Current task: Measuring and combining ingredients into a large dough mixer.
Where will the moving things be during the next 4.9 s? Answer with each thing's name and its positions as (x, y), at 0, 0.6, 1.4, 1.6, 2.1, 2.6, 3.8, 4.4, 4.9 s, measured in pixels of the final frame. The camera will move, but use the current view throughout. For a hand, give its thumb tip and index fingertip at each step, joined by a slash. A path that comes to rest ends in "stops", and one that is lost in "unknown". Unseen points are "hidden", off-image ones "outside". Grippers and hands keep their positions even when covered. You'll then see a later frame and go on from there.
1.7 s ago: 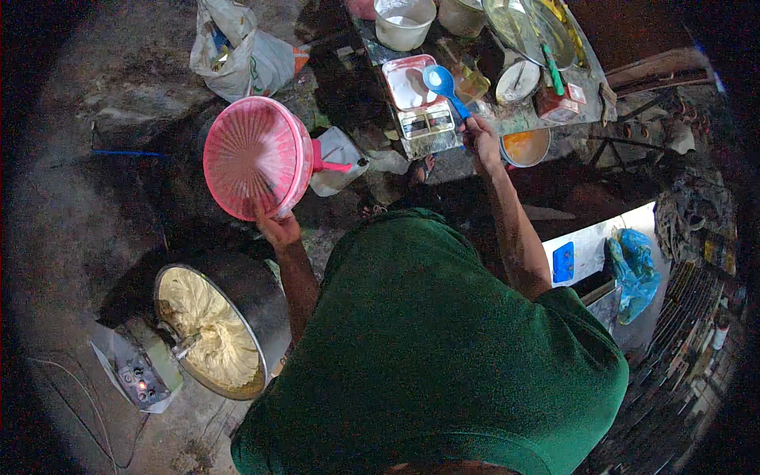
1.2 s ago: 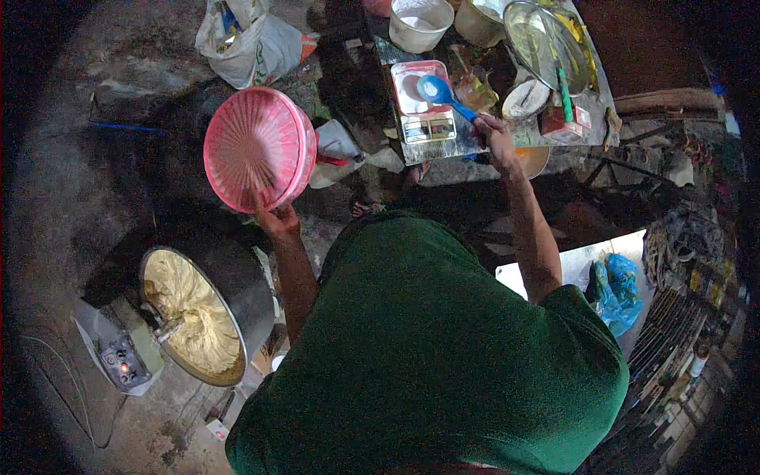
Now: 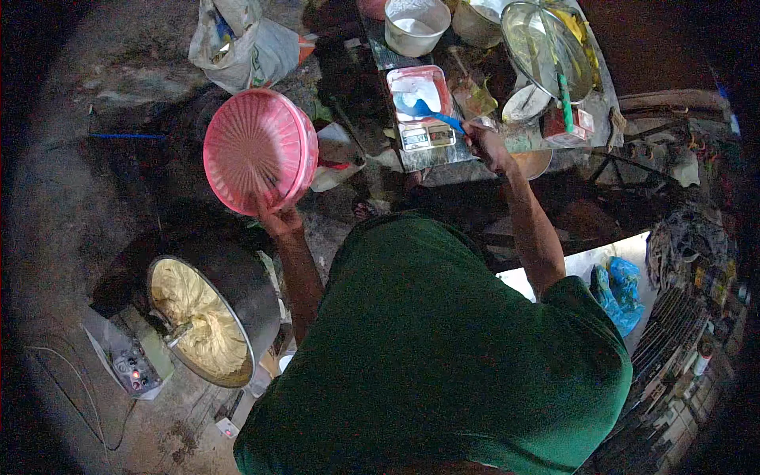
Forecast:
pink ribbed plastic lid: (259, 152) (263, 149) (254, 153) (257, 150) (258, 147) (259, 145) (264, 146) (269, 142) (271, 143)
blue plastic spoon: (430, 113) (455, 94) (445, 97) (445, 103) (459, 101) (447, 88) (441, 88) (452, 92) outside
left hand: (256, 194)/(258, 183) (260, 192)/(262, 178) (253, 195)/(256, 183) (254, 193)/(257, 180) (259, 190)/(255, 178) (257, 188)/(260, 176) (260, 189)/(262, 178) (274, 187)/(269, 175) (270, 189)/(271, 176)
right hand: (466, 125)/(462, 130) (479, 126)/(475, 120) (456, 131)/(454, 125) (455, 134)/(452, 129) (476, 141)/(470, 144) (472, 123)/(465, 125) (465, 119)/(458, 114) (477, 128)/(470, 121) (468, 33)/(457, 31)

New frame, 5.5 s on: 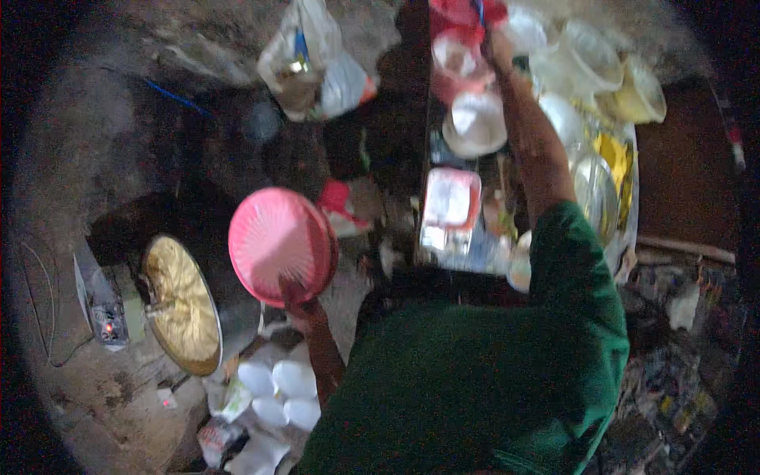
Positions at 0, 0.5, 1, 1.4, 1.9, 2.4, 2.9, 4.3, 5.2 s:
pink ribbed plastic lid: (281, 247) (295, 214) (302, 200) (291, 210) (294, 224) (295, 223) (303, 213) (300, 204) (306, 201)
blue plastic spoon: (480, 12) (489, 174) (488, 206) (466, 181) (457, 173) (456, 176) (462, 177) (451, 223) (455, 222)
left hand: (304, 289)/(285, 275) (282, 255)/(285, 240) (281, 239)/(288, 230) (276, 250)/(281, 237) (284, 263)/(288, 249) (290, 262)/(292, 249) (294, 259)/(297, 246) (288, 245)/(290, 233) (288, 242)/(293, 229)
right hand: (481, 39)/(485, 40) (510, 213)/(504, 207) (500, 253)/(498, 247) (510, 212)/(506, 195) (508, 184)/(495, 169) (505, 188)/(495, 172) (495, 184)/(493, 175) (488, 246)/(486, 244) (500, 239)/(494, 230)

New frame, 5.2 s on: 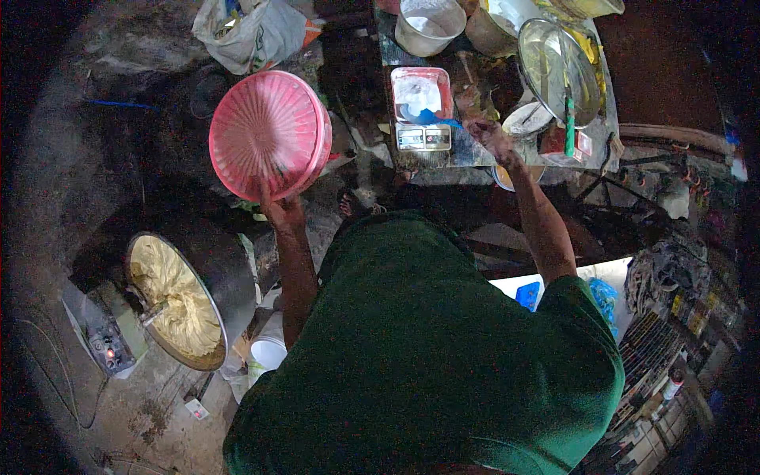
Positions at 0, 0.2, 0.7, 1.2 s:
blue plastic spoon: (432, 119) (435, 115) (442, 104) (446, 106)
left hand: (260, 182)/(262, 169) (258, 180)/(262, 167) (282, 182)/(267, 171) (255, 186)/(258, 174)
right hand: (484, 127)/(475, 120) (474, 120)/(467, 119) (478, 136)/(476, 130) (482, 133)/(483, 137)

